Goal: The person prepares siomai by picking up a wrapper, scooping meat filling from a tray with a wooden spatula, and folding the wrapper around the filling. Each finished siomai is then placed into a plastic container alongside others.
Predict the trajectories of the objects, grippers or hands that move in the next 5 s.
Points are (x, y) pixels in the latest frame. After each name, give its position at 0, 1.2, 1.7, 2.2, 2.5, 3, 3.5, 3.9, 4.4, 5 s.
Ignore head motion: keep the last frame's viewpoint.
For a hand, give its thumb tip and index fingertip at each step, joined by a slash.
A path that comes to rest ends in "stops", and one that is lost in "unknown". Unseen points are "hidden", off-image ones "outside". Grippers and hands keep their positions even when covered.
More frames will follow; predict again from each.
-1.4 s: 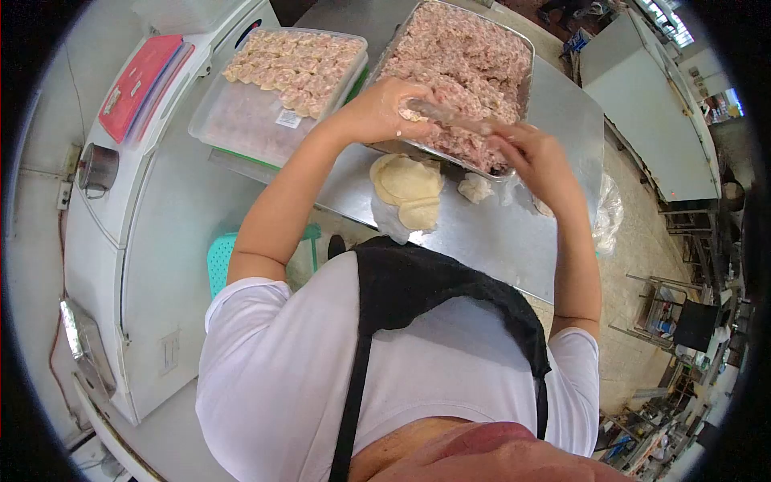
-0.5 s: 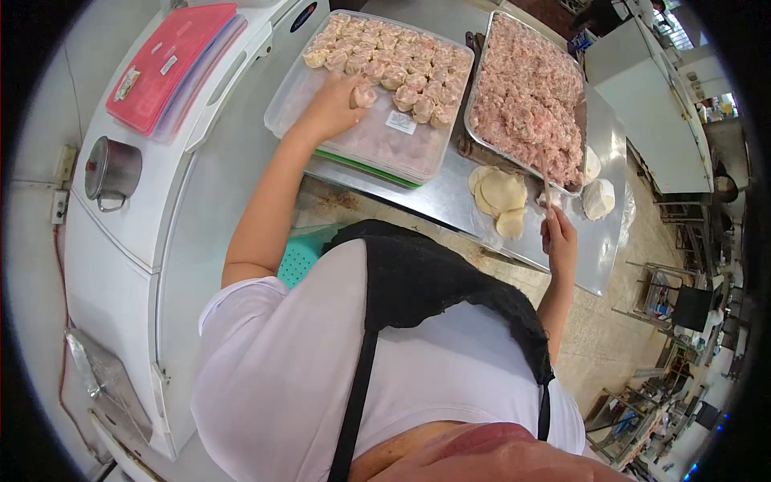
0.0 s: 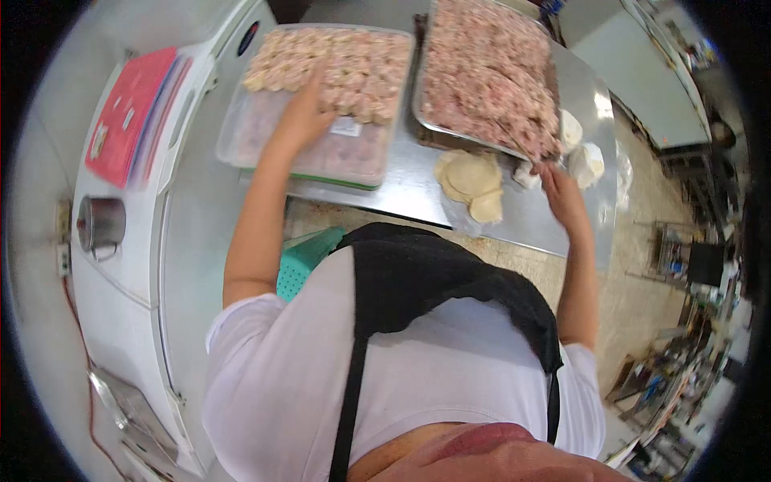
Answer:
wooden spatula: (534, 149) (585, 133) (561, 162) (564, 141) (545, 154) (548, 131) (551, 126) (546, 152) (549, 160) (533, 121)
siomai in pale yellow wrapper: hidden hidden hidden hidden (513, 191) (537, 163) (494, 171) (487, 176) (508, 174) (510, 145)
left hand: (333, 107)/(322, 57) (511, 184)/(511, 177) (554, 193)/(554, 188) (500, 159)/(496, 164) (521, 174)/(516, 174) (529, 141)/(536, 148) (484, 162)/(482, 158) (481, 180)/(475, 172) (502, 149)/(498, 146) (508, 136)/(506, 128)
right hand: (540, 166)/(538, 166) (606, 135)/(605, 133) (576, 168)/(578, 165) (569, 140)/(568, 135) (556, 155)/(555, 155) (562, 139)/(556, 138) (562, 124)/(567, 125) (549, 147)/(552, 156) (555, 155)/(552, 160) (525, 129)/(519, 132)

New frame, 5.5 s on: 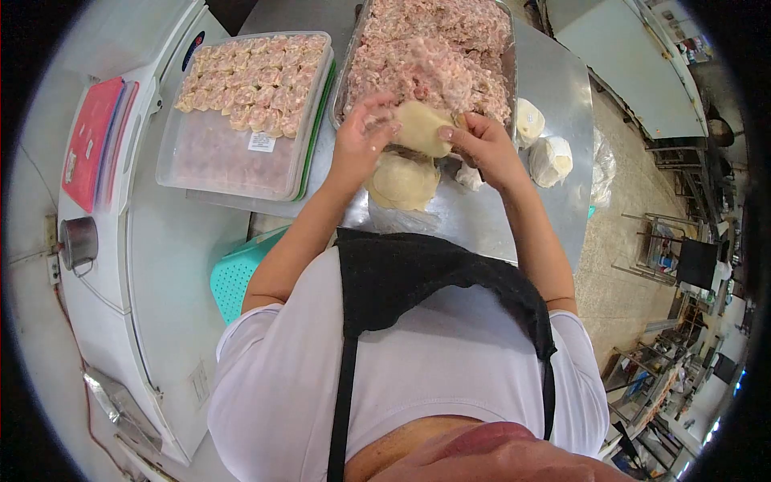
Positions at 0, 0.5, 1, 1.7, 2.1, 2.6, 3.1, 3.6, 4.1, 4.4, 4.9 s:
wooden spatula: (459, 117) (456, 113) (445, 126) (425, 81) (433, 95) (479, 80) (493, 114) (523, 100) (480, 111) (509, 122) (390, 109)
siomai in pale yellow wrapper: (422, 128) (436, 150) (404, 128) (403, 92) (382, 80) (402, 61) (439, 99) (463, 97) (429, 107) (443, 115) (314, 126)
left hand: (404, 119)/(396, 102) (430, 135)/(428, 126) (370, 112)/(378, 108) (357, 57)/(400, 49) (328, 49)/(385, 40) (422, 82)/(412, 36) (453, 122)/(454, 102) (486, 112)/(478, 67) (452, 130)/(449, 109) (469, 135)/(471, 95) (338, 152)/(332, 108)
right hand: (442, 131)/(441, 135) (441, 119)/(445, 137) (427, 137)/(442, 155) (454, 101)/(449, 89) (469, 117)/(468, 103) (514, 107)/(504, 102) (522, 130)/(514, 115) (554, 128)/(545, 118) (506, 128)/(502, 115) (546, 152)/(533, 142) (446, 135)/(446, 115)

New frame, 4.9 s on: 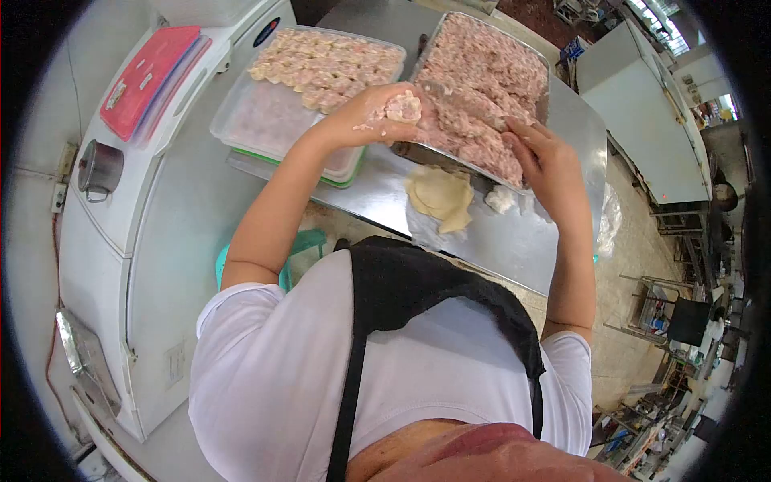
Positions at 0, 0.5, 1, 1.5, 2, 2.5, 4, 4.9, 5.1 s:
wooden spatula: (470, 110) (427, 137) (459, 171) (388, 115) (534, 162) hidden (488, 104) (510, 120) (515, 124)
siomai in pale yellow wrapper: (404, 108) (269, 99) (298, 92) stops
siomai in pale yellow wrapper: hidden hidden hidden hidden hidden (457, 192) (463, 115) (464, 105) (469, 100)
left hand: (423, 131)/(424, 98) (271, 112)/(271, 93) (302, 94)/(294, 54) (400, 67)/(375, 10) (475, 193)/(481, 178) (453, 198)/(451, 189) (440, 75)/(471, 85) (433, 60)/(474, 77) (446, 64)/(473, 75)
right hand: (509, 136)/(509, 123) (443, 165)/(447, 155) (464, 205)/(459, 200) (416, 147)/(422, 149) (562, 174)/(564, 174) (551, 186)/(551, 188) (503, 119)/(496, 123) (541, 149)/(540, 136) (541, 146)/(537, 131)

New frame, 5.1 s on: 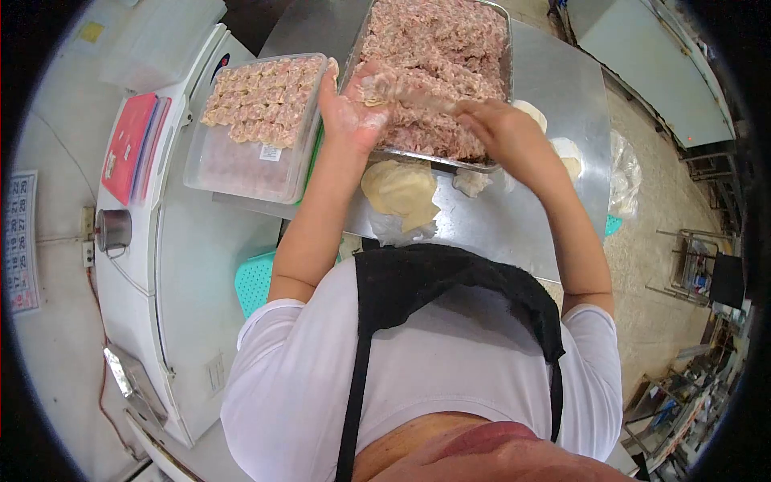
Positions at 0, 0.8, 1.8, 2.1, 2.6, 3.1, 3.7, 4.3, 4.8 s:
wooden spatula: (428, 101) (452, 100) (365, 125) (280, 137) (224, 157) (333, 177) (348, 161) (423, 105) (422, 142)
siomai in pale yellow wrapper: (375, 92) (407, 95) (346, 111) (248, 135) (208, 149) (211, 131) (226, 131) stops
left hand: (331, 66)/(373, 62) (433, 111)/(423, 86) (358, 126)/(356, 103) (259, 155)/(252, 136) (209, 171)/(208, 144) (209, 141)/(201, 118) (221, 144)/(212, 114) (371, 205)/(383, 192) (411, 198)/(411, 182)
right hand: (465, 118)/(463, 100) (490, 122)/(483, 102) (417, 140)/(416, 119) (305, 161)/(316, 157) (239, 178)/(248, 161) (332, 208)/(341, 196) (348, 197)/(357, 187) (423, 97)/(445, 102) (433, 139)/(448, 143)

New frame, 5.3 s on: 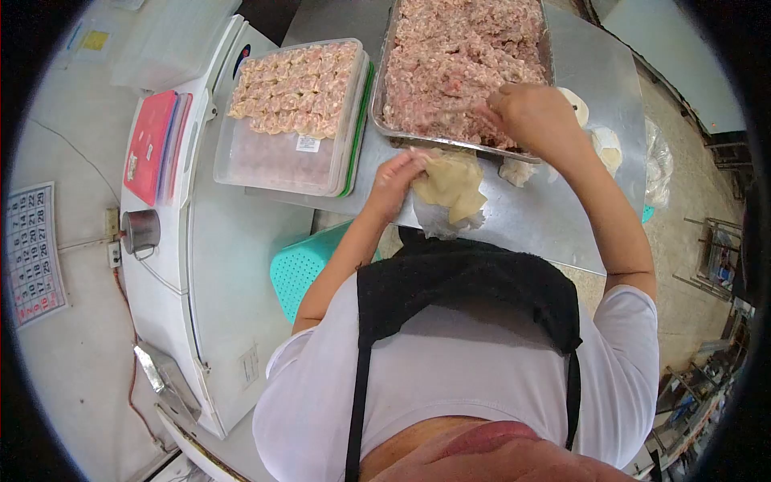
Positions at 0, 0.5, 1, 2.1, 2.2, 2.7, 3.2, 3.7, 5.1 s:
wooden spatula: (482, 112) (431, 132) (422, 126) (449, 86) (443, 97) (442, 93) (514, 104) (491, 96) (461, 145)
siomai in pale yellow wrapper: (436, 174) (414, 149) (415, 166) (424, 92) (414, 88) (414, 79) (470, 89) (444, 85) (270, 136)
left hand: (429, 167)/(435, 162) (405, 134)/(418, 133) (412, 155)/(425, 153) (386, 52)/(432, 52) (364, 54)/(417, 53) (374, 38)/(419, 42) (493, 106)/(504, 63) (462, 90)/(446, 73) (283, 154)/(274, 131)
right hand: (498, 108)/(506, 108) (441, 129)/(457, 141) (430, 121)/(447, 136) (471, 108)/(462, 106) (471, 121)/(471, 109) (487, 123)/(487, 99) (553, 132)/(543, 136) (536, 116)/(531, 96) (470, 171)/(472, 156)

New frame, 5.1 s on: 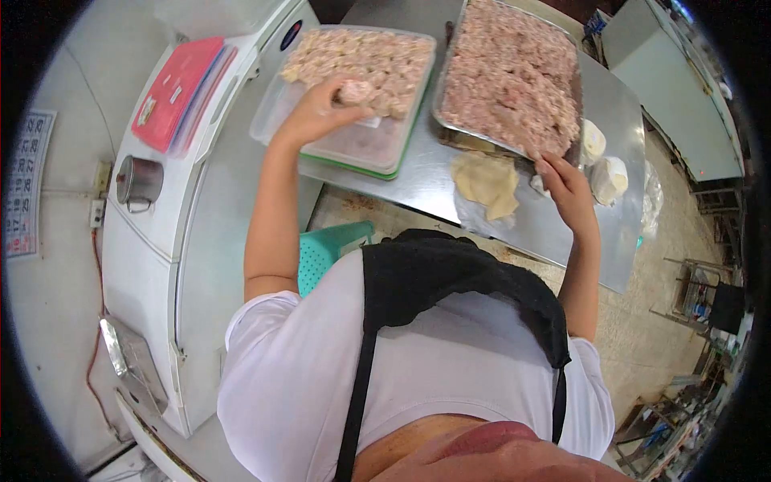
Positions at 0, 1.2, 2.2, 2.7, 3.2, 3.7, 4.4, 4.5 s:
wooden spatula: (530, 142) (529, 117) (516, 99) (508, 90) (558, 79) (536, 100) (582, 110) (572, 112)
siomai in pale yellow wrapper: (354, 92) (304, 86) stops
siomai in pale yellow wrapper: hidden hidden (483, 172) (463, 105) (500, 89) (505, 95) (559, 95) (557, 100)
left hand: (368, 110)/(358, 88) (463, 159)/(471, 139) (495, 168)/(485, 159) (449, 81)/(464, 84) (481, 56)/(498, 67) (462, 54)/(500, 65) (568, 103)/(572, 68) (573, 125)/(577, 92)
right hand: (538, 164)/(534, 154) (552, 122)/(565, 129) (506, 111)/(518, 114) (521, 97)/(517, 118) (568, 91)/(545, 97) (563, 129)/(560, 119) (608, 128)/(592, 125) (602, 136)/(588, 132)

